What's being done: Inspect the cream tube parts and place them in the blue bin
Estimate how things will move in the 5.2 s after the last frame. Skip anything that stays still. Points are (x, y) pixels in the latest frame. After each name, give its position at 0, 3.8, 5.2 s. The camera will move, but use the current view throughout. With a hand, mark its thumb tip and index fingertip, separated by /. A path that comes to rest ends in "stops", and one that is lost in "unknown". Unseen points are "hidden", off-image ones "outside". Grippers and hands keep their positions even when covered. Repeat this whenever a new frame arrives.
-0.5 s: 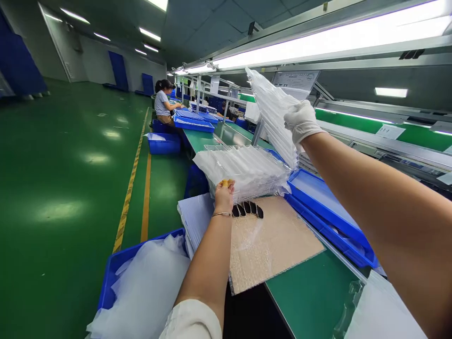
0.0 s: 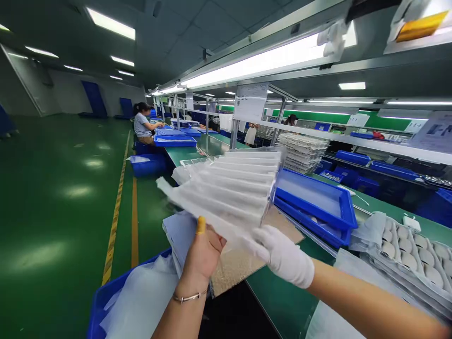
clear plastic tray with white liner: (230, 193) (436, 256) (389, 332)
right hand: (257, 244)/(242, 243) outside/(430, 317) unknown

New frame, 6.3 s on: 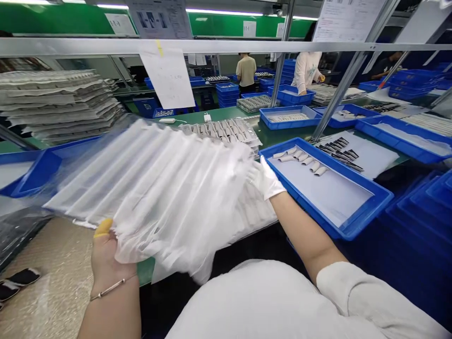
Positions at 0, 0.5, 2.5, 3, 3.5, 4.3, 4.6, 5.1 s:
clear plastic tray with white liner: (159, 190) (205, 185) (191, 211) stops
cream two-piece tube part: (283, 156) (283, 156) (283, 156) (283, 156) (274, 155) (239, 187) (240, 191) (242, 193)
right hand: (250, 160)/(243, 161) (264, 190)/(265, 173) (293, 191)/(295, 190) (279, 159)/(282, 159) (274, 150)/(275, 155) (246, 184)/(242, 177) (243, 186)/(241, 182) (244, 190)/(242, 185)

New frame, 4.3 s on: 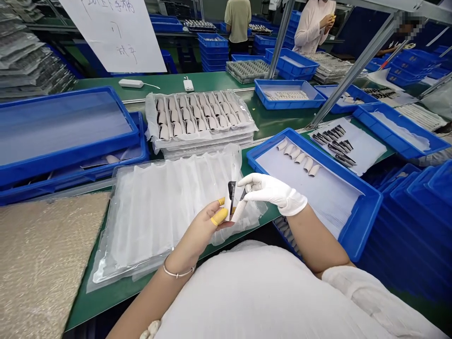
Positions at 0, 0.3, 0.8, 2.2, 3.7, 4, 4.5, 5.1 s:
cream two-piece tube part: (236, 202) (237, 208) (240, 212) (233, 209) (239, 209) (239, 211) (241, 214) (242, 210)
left hand: (230, 206)/(237, 201) (238, 212)/(245, 211) (244, 220)/(246, 222) (231, 206)/(238, 219) (238, 210)/(238, 208) (240, 214)/(233, 211) (245, 218)/(234, 213) (234, 208)/(242, 210)
right hand: (244, 198)/(238, 185) (241, 201)/(237, 191) (242, 205)/(238, 196) (230, 236)/(225, 191) (238, 193)/(239, 193) (237, 194)/(239, 193) (247, 180)/(252, 196) (243, 184)/(244, 196)

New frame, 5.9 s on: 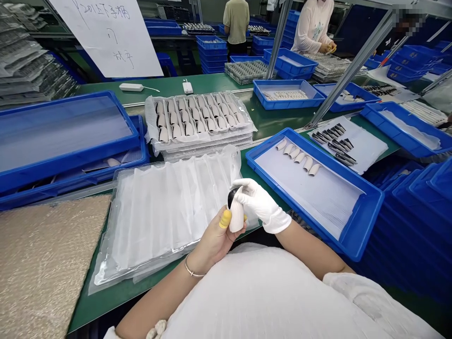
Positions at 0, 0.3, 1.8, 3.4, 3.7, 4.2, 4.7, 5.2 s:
cream two-piece tube part: (236, 210) (236, 211) (245, 176) (226, 161) stops
cream two-piece tube part: (311, 167) (311, 167) (311, 167) (311, 167) (311, 167) (311, 167) (309, 160) (256, 201)
left hand: (229, 209)/(239, 212) (230, 209)/(240, 214) (235, 197)/(239, 197) (248, 209)/(248, 199) (244, 206)/(246, 198) unknown
right hand: (235, 199)/(233, 186) (242, 186)/(235, 190) (247, 163)/(246, 177) (217, 153)/(220, 150) (279, 143)/(277, 145) (312, 161)/(314, 161) (308, 151)/(308, 156) (254, 183)/(253, 185)

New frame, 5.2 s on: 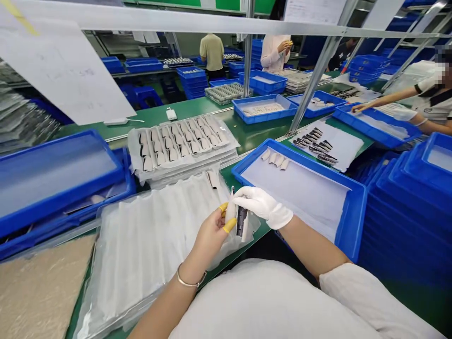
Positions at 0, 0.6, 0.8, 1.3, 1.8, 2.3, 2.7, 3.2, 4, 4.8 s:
cream two-piece tube part: (241, 218) (236, 224) (237, 227) (235, 229) (230, 226) (226, 229) (224, 229) (231, 227) (233, 227) (234, 230)
left hand: (236, 218)/(235, 207) (234, 229)/(241, 232) (237, 233)/(241, 235) (238, 234)/(237, 241) (227, 222)/(233, 230) (217, 223)/(233, 226) (215, 224)/(231, 225) (222, 228)/(233, 224) (230, 229)/(237, 229) (232, 229)/(236, 231)
right hand: (235, 201)/(236, 202) (235, 214)/(232, 206) (234, 216)/(232, 209) (232, 220)/(231, 211) (226, 246)/(218, 210) (223, 263)/(215, 213) (224, 253)/(214, 216) (230, 200)/(230, 199) (230, 208)/(233, 208) (234, 205)/(234, 210)

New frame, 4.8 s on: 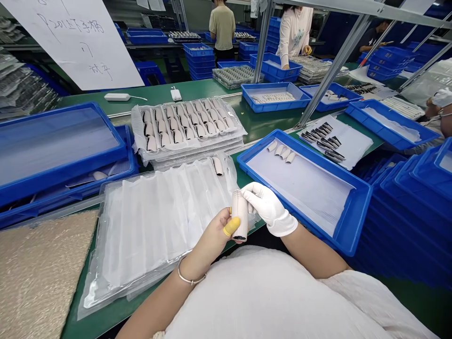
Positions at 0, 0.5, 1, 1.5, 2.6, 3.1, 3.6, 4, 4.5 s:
cream two-piece tube part: (239, 217) (240, 220) (237, 214) (231, 210) (227, 210) (226, 214) (239, 212) (233, 211) (229, 203)
left hand: (240, 215)/(241, 218) (247, 219)/(241, 218) (231, 211)/(247, 215) (224, 206)/(238, 211) (221, 207)/(233, 210) (221, 210)/(231, 215) (230, 210)/(238, 208) (232, 209)/(231, 202) (236, 211)/(231, 201)
right hand: (242, 191)/(241, 197) (235, 199)/(242, 206) (242, 188)/(239, 196) (231, 216)/(233, 179) (232, 202)/(231, 182) (233, 202)/(227, 190) (242, 191)/(239, 188) (238, 198)/(240, 181) (232, 208)/(237, 204)

